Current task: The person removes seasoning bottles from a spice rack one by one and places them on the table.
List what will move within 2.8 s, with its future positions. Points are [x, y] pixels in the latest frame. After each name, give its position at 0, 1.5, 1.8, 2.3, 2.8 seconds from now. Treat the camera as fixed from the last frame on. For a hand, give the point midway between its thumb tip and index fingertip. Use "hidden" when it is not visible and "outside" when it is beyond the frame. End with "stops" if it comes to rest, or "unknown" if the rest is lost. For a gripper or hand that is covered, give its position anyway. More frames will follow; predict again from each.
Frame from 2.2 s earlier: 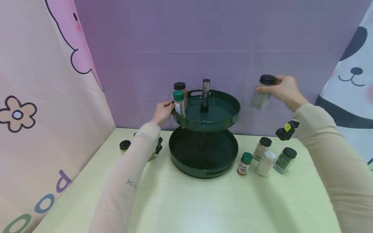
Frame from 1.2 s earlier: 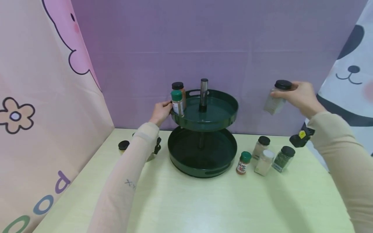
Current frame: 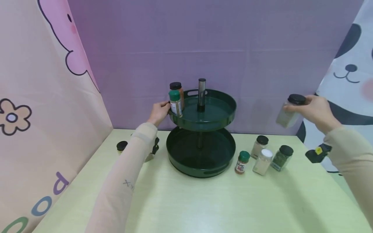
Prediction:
black-lidded jar of gray seasoning: [290, 111] [291, 136] [291, 139] [290, 144] [288, 151]
right hand: [291, 102] [291, 130] [293, 132] [292, 138] [291, 146]

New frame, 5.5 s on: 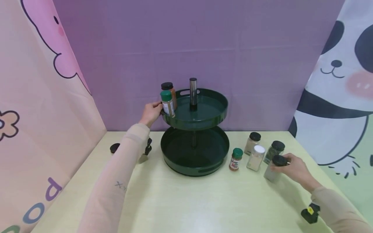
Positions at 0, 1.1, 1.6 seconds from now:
right hand: [276, 163] [277, 163] [282, 156]

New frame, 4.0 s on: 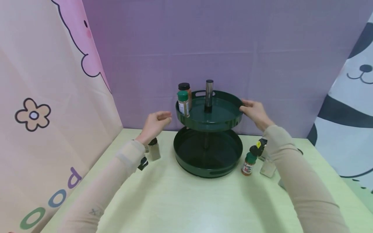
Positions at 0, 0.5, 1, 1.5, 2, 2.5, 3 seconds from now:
green-capped spice bottle with white label: [184, 104] [184, 104] [183, 103] [183, 104] [184, 104] [186, 101] [184, 94]
left hand: [173, 115] [176, 104] [182, 96] [186, 98] [187, 98] [189, 94] [186, 86]

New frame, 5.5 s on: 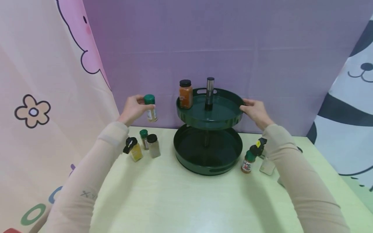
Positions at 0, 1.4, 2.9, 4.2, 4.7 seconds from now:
green-capped spice bottle with white label: [151, 108] [140, 126] [135, 147] [133, 156] [133, 159]
left hand: [153, 102] [142, 120] [137, 141] [134, 151] [134, 154]

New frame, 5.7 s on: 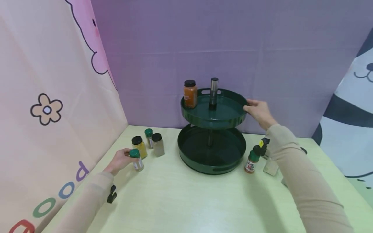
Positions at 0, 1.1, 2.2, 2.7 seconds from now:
left hand: [138, 156] [140, 146] [166, 99] [180, 93]

